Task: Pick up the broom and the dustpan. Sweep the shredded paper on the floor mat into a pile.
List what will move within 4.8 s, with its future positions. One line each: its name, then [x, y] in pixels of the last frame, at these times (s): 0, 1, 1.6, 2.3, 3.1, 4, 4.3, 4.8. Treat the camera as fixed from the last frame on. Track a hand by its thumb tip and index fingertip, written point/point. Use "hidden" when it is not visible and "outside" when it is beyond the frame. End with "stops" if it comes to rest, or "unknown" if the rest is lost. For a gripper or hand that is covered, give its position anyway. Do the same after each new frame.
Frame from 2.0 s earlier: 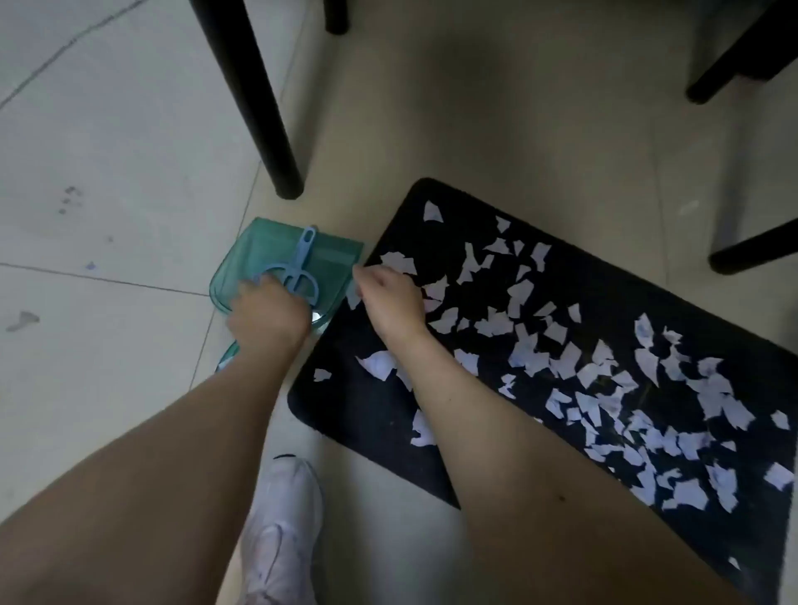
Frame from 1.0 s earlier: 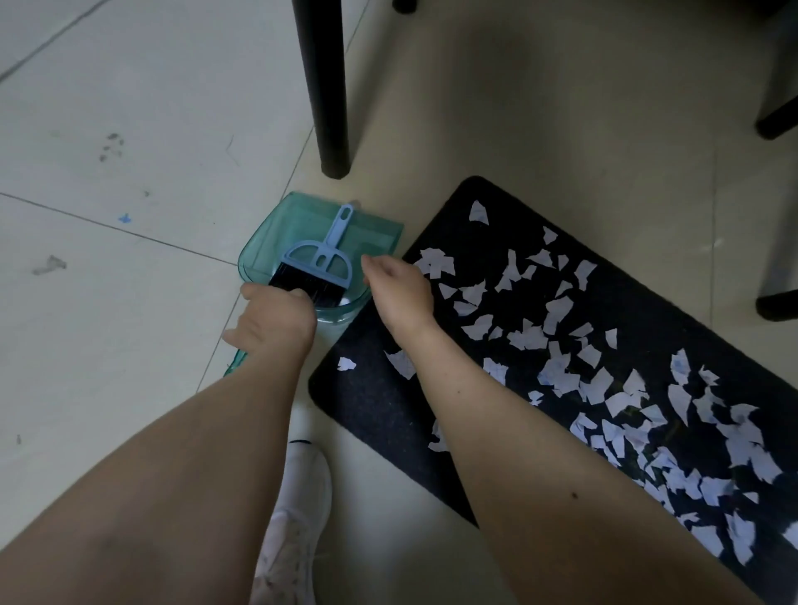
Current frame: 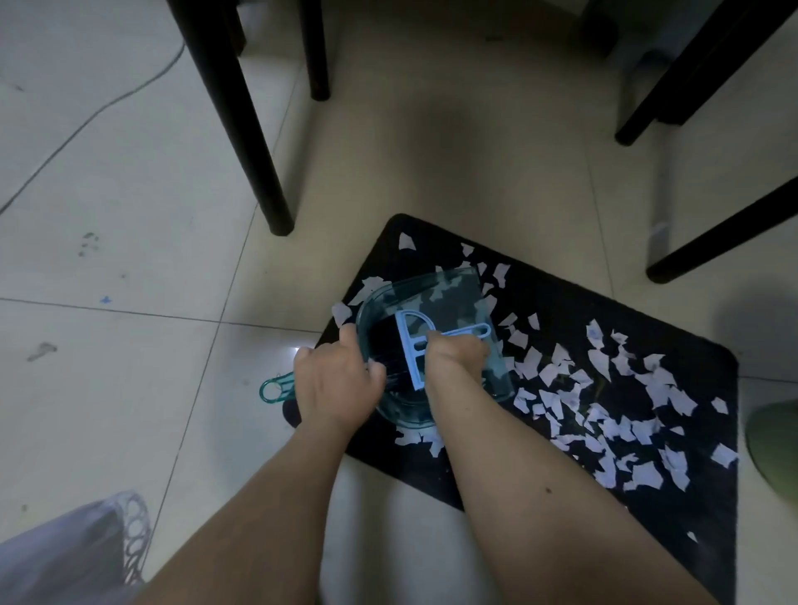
translucent green dustpan: [424, 349] [268, 287] [270, 299] stops
small blue hand broom: [415, 346] [420, 316] [399, 332] [336, 378] [355, 366] [361, 368] [386, 352] [424, 348]
shredded white paper scraps: [571, 393] [571, 393] [553, 380] [544, 383] stops
left hand: [367, 355]/[350, 338] [240, 324]/[216, 326] [251, 338]/[224, 336] [331, 437]/[338, 413] [325, 424]/[324, 418] [324, 419]/[321, 426] [321, 410]/[319, 415] [314, 414]/[312, 418]
right hand: [428, 329]/[453, 350] [435, 298]/[425, 311] [412, 316]/[406, 336] [338, 361]/[352, 382] [363, 353]/[367, 382] [367, 351]/[369, 379] [397, 338]/[389, 371] [437, 337]/[426, 367]

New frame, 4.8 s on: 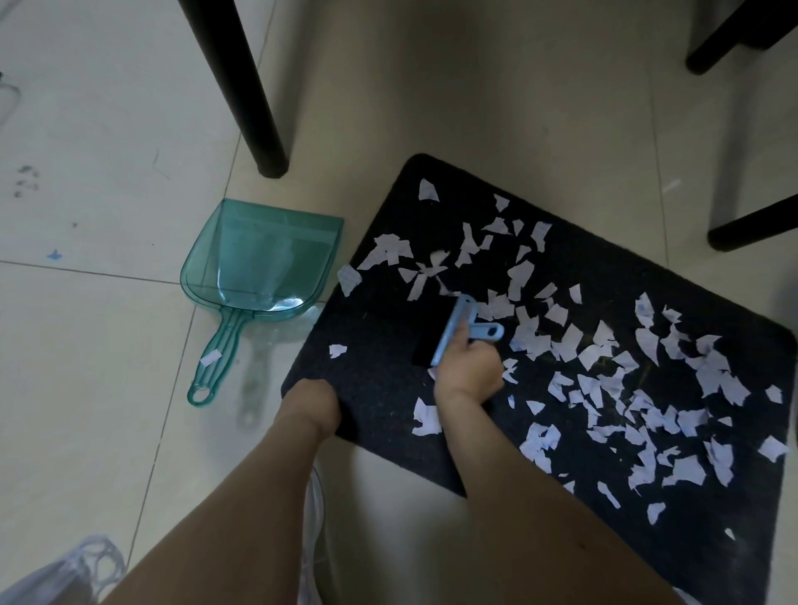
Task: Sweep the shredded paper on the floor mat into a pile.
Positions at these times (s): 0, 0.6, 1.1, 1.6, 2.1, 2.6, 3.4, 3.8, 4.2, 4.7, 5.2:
small blue hand broom: [453, 329] [406, 328] [396, 337] [369, 338] [348, 299] [429, 257] [412, 236] [515, 277] [472, 216] [428, 191] [541, 200]
shredded white paper scraps: [571, 357] [569, 357] [571, 355] [569, 353] [563, 351] [567, 350] [571, 343] [573, 347] [576, 338] [549, 315] [539, 334]
left hand: [319, 401]/[316, 403] [318, 399]/[316, 401] [319, 399]/[316, 402] [317, 393]/[316, 395] [321, 378]/[315, 376] [332, 372]/[325, 373] [340, 379]/[327, 384] [348, 376]/[332, 377] [418, 327]/[416, 283] [406, 319]/[410, 289] [407, 319]/[408, 288]
right hand: [470, 317]/[454, 352] [408, 332]/[405, 349] [406, 338]/[399, 358] [375, 338]/[373, 356] [355, 295]/[353, 316] [430, 253]/[420, 271] [412, 228]/[399, 250] [522, 277]/[511, 287] [481, 215]/[470, 226] [432, 187]/[424, 202] [554, 198]/[541, 222]

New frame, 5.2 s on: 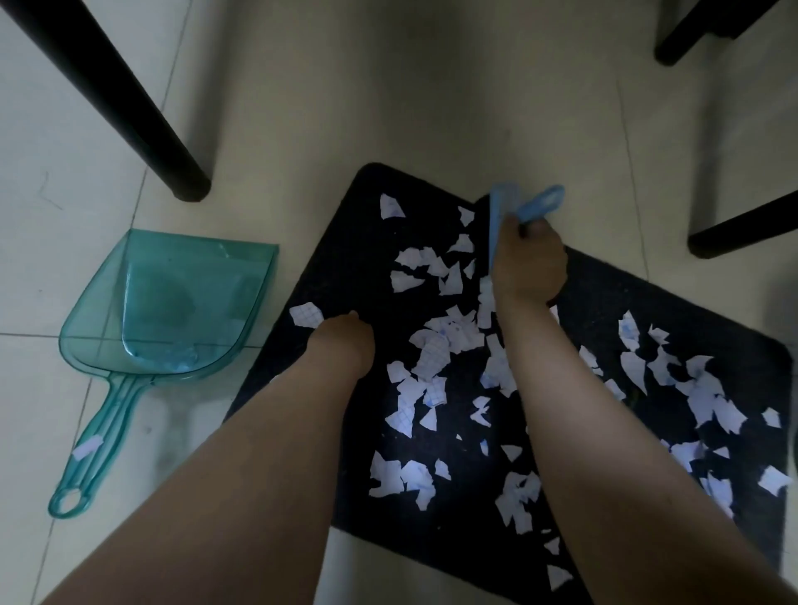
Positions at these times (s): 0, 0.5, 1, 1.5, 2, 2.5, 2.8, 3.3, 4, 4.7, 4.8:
small blue hand broom: [504, 220] [462, 235] [404, 211] [390, 205] [378, 252] [384, 294] [295, 308] [309, 339] [258, 402] [352, 409] [369, 393]
shredded white paper scraps: [511, 374] [525, 375] [490, 373] [486, 373] [490, 388] [496, 403] [513, 366] [516, 372] [526, 399] [523, 416] [514, 429]
left hand: [360, 360]/[363, 321] [352, 357]/[362, 320] [353, 358]/[360, 323] [355, 358]/[363, 320] [331, 391]/[338, 377] [328, 435]/[327, 388] [327, 434]/[330, 386] [315, 457]/[319, 412] [300, 488]/[296, 441] [292, 492]/[291, 442] [294, 492]/[289, 443]
right hand: [519, 217]/[505, 245] [468, 241]/[478, 252] [413, 210]/[412, 218] [407, 198]/[404, 215] [390, 248]/[384, 254] [392, 287]/[382, 297] [313, 290]/[310, 303] [336, 318]/[325, 336] [284, 385]/[282, 388] [373, 380]/[357, 398] [383, 368]/[369, 383]

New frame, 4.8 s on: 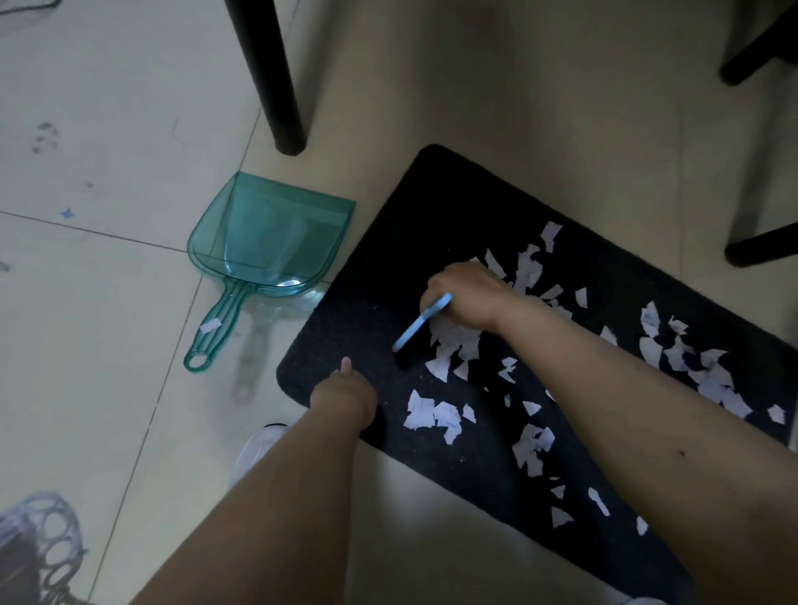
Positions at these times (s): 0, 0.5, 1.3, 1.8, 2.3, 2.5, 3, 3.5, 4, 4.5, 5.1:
small blue hand broom: [423, 326] [475, 339] [519, 282] [521, 281] [547, 214] [551, 223] [582, 235] [593, 279] [564, 316] [559, 238] [548, 264]
shredded white paper scraps: [542, 368] [564, 381] [570, 375] [571, 375] [569, 372] [568, 373] [577, 375] [585, 383] [582, 384] [571, 376] [570, 375]
left hand: [348, 400]/[344, 365] [380, 380]/[382, 346] [410, 345]/[407, 323] [415, 335]/[403, 341] [456, 314]/[463, 289] [451, 316]/[463, 293] [449, 313]/[462, 293] [438, 313]/[460, 293] stops
right hand: [438, 306]/[424, 317] [494, 325]/[477, 333] [539, 272]/[520, 281] [533, 278]/[525, 284] [576, 219]/[557, 223] [571, 227]/[561, 232] [603, 240]/[593, 250] [614, 290]/[597, 284] [590, 329]/[574, 319] [583, 243]/[578, 239] [571, 263]/[556, 257]

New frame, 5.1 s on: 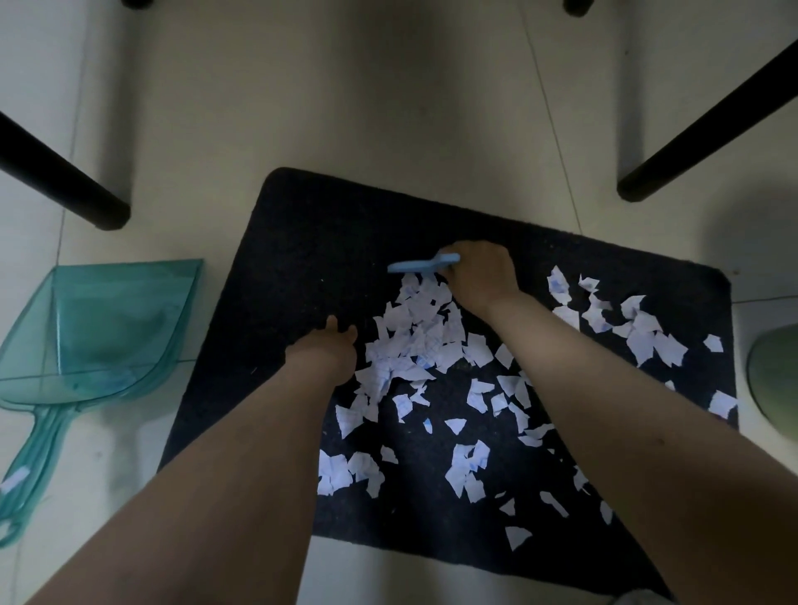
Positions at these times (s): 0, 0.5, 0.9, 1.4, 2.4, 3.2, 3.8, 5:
small blue hand broom: [424, 266] [433, 283] [534, 269] [605, 260] [586, 302] [687, 300] [665, 312] [745, 337]
shredded white paper scraps: [480, 380] [483, 382] [512, 385] [523, 383] [541, 388] [528, 381] [531, 381] [499, 377]
left hand: [325, 358]/[352, 320] [329, 352]/[352, 321] [388, 336]/[387, 318] [487, 343]/[487, 316] [480, 351]/[483, 316] [485, 351]/[483, 318] [485, 352]/[483, 316] [605, 387]/[625, 354]
right hand: [444, 259]/[431, 255] [463, 283]/[447, 285] [556, 276]/[542, 278] [635, 278]/[619, 265] [611, 315]/[593, 309] [709, 320]/[703, 317] [687, 325]/[684, 324] [762, 361]/[758, 361]

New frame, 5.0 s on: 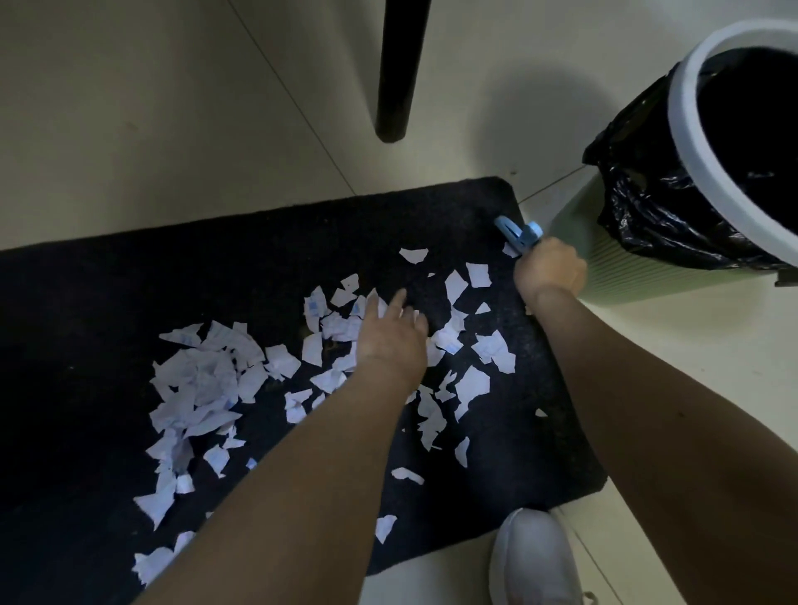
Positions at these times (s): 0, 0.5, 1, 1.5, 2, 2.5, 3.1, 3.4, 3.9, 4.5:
small blue hand broom: [519, 236] [526, 229] [500, 260] [487, 268] [445, 230] [428, 222] [411, 256] [375, 295] [370, 284] [382, 288]
shredded white paper scraps: [324, 374] [324, 371] [321, 376] [317, 377] [316, 379] [314, 378] [312, 381] [307, 386] stops
left hand: [408, 343]/[422, 301] [404, 360]/[412, 323] [406, 378]/[407, 335] [397, 411]/[393, 391] [394, 414]/[392, 386] [392, 414]/[390, 386] [390, 410]/[393, 373] [389, 413]/[393, 375] stops
right hand: [536, 253]/[539, 253] [541, 237]/[548, 242] [519, 267]/[524, 271] [506, 279]/[509, 273] [465, 242]/[466, 235] [450, 232]/[450, 234] [431, 262]/[432, 255] [395, 298]/[395, 301] [392, 285]/[390, 280] [398, 289]/[401, 296]

